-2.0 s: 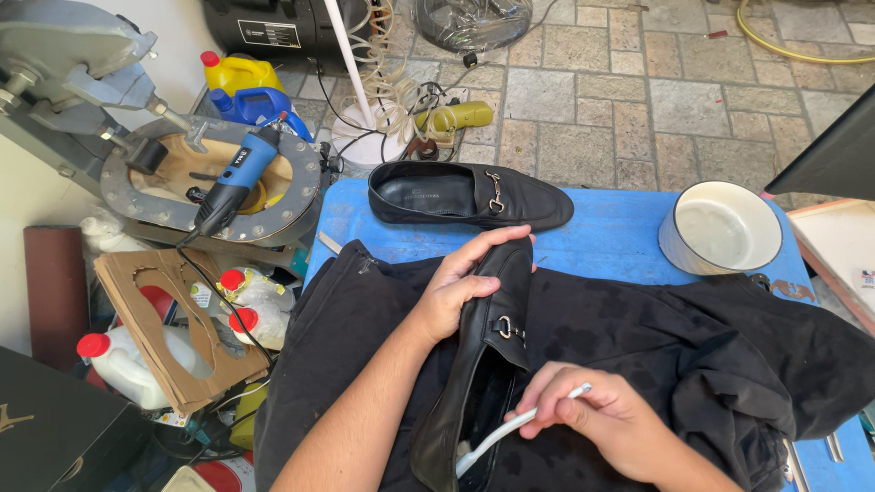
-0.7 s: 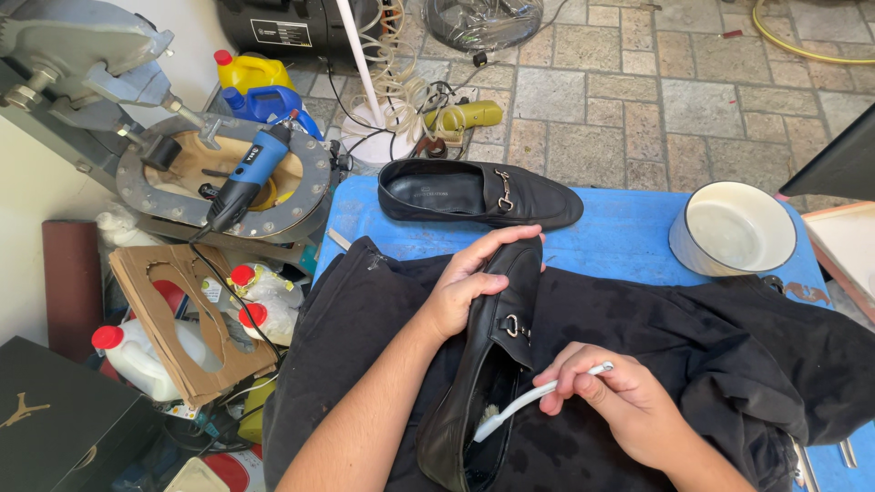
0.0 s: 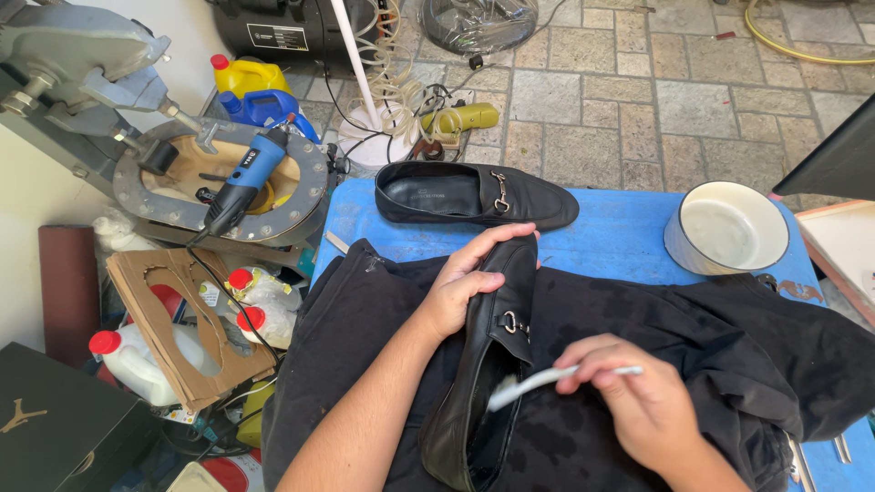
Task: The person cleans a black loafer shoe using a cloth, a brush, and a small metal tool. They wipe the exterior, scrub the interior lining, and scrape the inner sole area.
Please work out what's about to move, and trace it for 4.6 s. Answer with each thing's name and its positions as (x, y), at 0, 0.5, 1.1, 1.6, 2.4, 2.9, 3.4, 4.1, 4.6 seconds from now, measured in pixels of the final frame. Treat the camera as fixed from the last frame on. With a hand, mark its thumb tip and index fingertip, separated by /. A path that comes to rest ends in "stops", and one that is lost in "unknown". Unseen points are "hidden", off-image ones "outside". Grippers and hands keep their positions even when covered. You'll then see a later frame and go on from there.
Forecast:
black loafer with metal buckle: (484, 359) (483, 358) (487, 360) (484, 361) (503, 321) (482, 385) (488, 390) (558, 399) (552, 402)
white long-handled brush: (558, 376) (542, 422) (549, 417) (555, 421) (778, 335) (726, 346) (739, 337) (730, 340) (730, 341)
left hand: (498, 282)/(529, 228) (497, 282)/(530, 230) (501, 284)/(534, 232) (499, 286)/(534, 233) (432, 306)/(393, 266) (421, 400)/(384, 350) (536, 342)/(556, 328) (534, 315)/(535, 296) (526, 330)/(536, 296)
right hand: (598, 372)/(583, 376) (557, 426)/(562, 424) (546, 428)/(557, 421) (553, 431)/(560, 429) (824, 349)/(766, 353) (723, 351)/(720, 337) (737, 342)/(733, 336) stops

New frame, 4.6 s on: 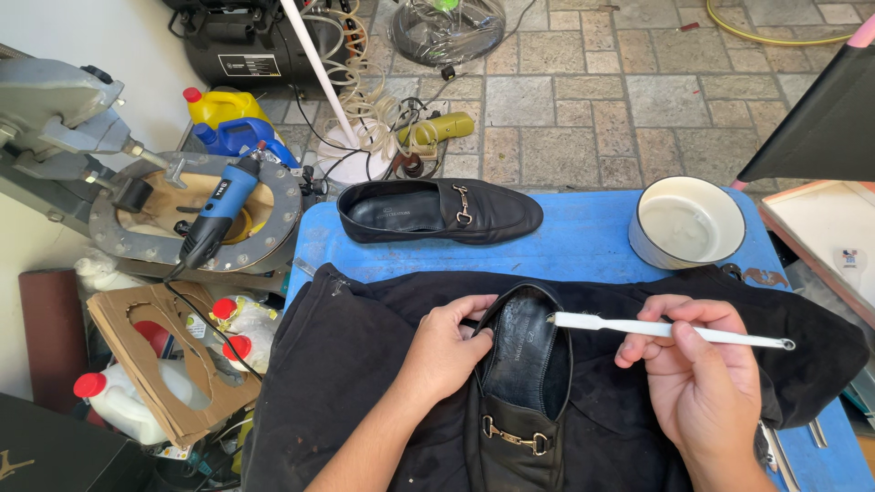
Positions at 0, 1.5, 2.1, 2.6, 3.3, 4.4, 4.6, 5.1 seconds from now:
white long-handled brush: (670, 331) (641, 335) stops
thin metal scraper tool: (783, 459) (783, 459) outside (643, 333) (571, 341) (566, 347) (566, 343) (566, 337)
left hand: (490, 335)/(498, 300) (497, 332)/(494, 307) (495, 323)/(492, 309) (496, 332)/(496, 312) (480, 329)/(487, 306) (478, 322)/(485, 303) stops
right hand: (685, 328)/(677, 319) (787, 463)/(816, 425) outside (643, 329)/(648, 325) (552, 345)/(550, 332) (552, 351)/(550, 342) (552, 346)/(552, 336) (549, 343)/(578, 317)

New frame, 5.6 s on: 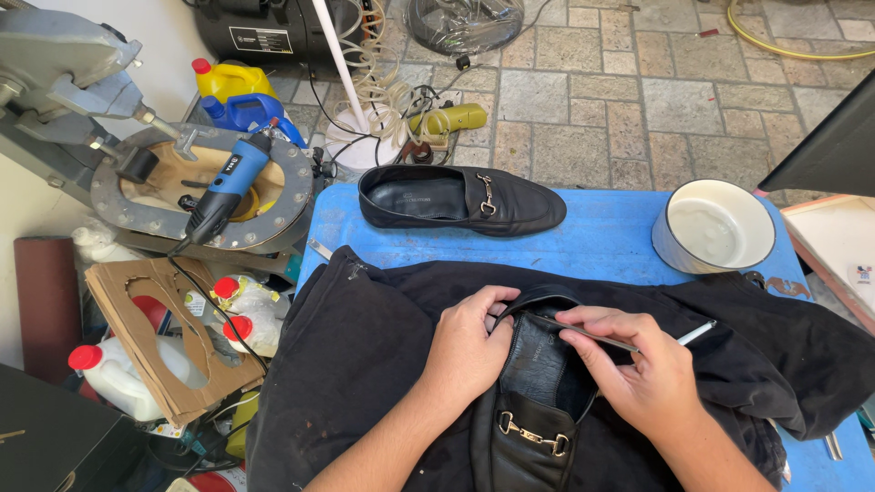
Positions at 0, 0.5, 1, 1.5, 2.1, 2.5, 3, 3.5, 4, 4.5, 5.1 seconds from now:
thin metal scraper tool: (588, 335) (590, 331) (593, 325) (591, 326) (589, 333) (581, 345) (607, 317) (614, 313) (614, 321) (598, 341) (583, 368)
left hand: (509, 319)/(514, 292) (510, 317)/(515, 294) (509, 318)/(514, 292) (509, 325)/(510, 294) (510, 325)/(509, 292) (511, 325)/(510, 292) (516, 331)/(510, 284) (524, 323)/(520, 316) (457, 290)/(441, 259) (517, 340)/(510, 294) (500, 327)/(503, 297)
right hand: (570, 339)/(596, 329) (572, 339)/(597, 328) (583, 331)/(604, 317) (579, 332)/(601, 318) (569, 338)/(600, 323) (554, 345)/(582, 335) (609, 317)/(642, 302) (622, 312)/(647, 297) (619, 330)/(646, 306) (583, 353)/(619, 294) (543, 364)/(539, 347)

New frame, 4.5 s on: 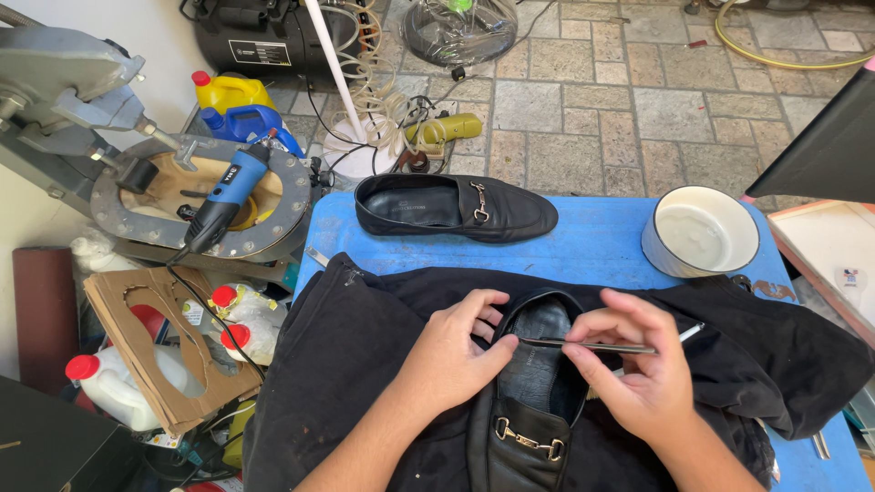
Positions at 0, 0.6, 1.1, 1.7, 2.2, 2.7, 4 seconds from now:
black loafer with metal buckle: (530, 402) (524, 403) (519, 402) (513, 398) stops
thin metal scraper tool: (588, 344) (574, 371) (589, 359) (584, 358) (580, 356) stops
left hand: (511, 344)/(504, 300) (495, 333)/(497, 303) (493, 326)/(490, 295) (496, 313)/(502, 299) stops
right hand: (574, 357)/(608, 298) (536, 368)/(531, 352) (540, 348)/(535, 332) (537, 342)/(534, 328) (535, 344)/(530, 330) (537, 339)/(532, 324) (534, 346)/(531, 331)

